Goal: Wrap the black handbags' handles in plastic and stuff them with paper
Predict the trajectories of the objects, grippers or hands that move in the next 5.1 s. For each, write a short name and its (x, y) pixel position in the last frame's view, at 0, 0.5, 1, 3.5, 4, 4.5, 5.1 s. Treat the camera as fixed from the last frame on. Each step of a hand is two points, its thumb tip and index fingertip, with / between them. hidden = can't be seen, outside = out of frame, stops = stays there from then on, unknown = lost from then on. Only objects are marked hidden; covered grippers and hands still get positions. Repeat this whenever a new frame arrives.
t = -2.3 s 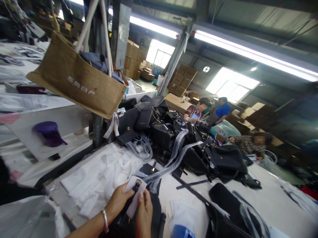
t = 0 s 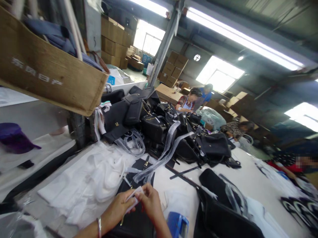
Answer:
white wrapping strip: (134, 196) (140, 194) (141, 201) hidden (140, 211) stops
left hand: (138, 198)/(140, 197) (165, 200)/(159, 195) unknown
right hand: (136, 192)/(139, 194) (140, 203)/(140, 196) (143, 195)/(143, 195) outside outside outside outside

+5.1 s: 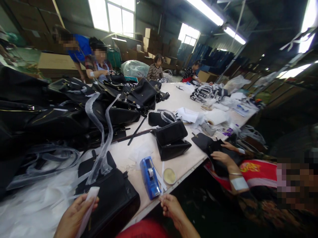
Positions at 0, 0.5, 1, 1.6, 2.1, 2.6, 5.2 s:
white wrapping strip: (89, 205) (87, 207) (84, 210) (77, 212) (73, 215) (69, 217) (66, 215)
piece of clear tape: (161, 190) (160, 190) (134, 192) (86, 195) (86, 193) (80, 193) hidden
left hand: (96, 196)/(95, 195) (95, 196)/(94, 197) (91, 196)/(94, 197) (86, 198)/(89, 200) (79, 196)/(86, 198) (70, 199)/(79, 196) (74, 213)/(78, 213)
right hand: (159, 198)/(162, 202) (160, 199)/(160, 200) (136, 196)/(136, 201) (96, 192)/(89, 196) (90, 192)/(90, 190) (87, 186)/(85, 186) (111, 200)/(110, 191)

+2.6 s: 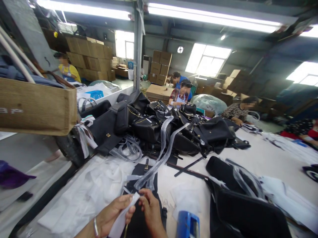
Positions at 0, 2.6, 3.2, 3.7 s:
left hand: (133, 198)/(137, 200) (129, 214)/(128, 213) (131, 218)/(130, 213) (130, 218)/(129, 213)
right hand: (143, 196)/(140, 193) outside/(157, 226) outside outside

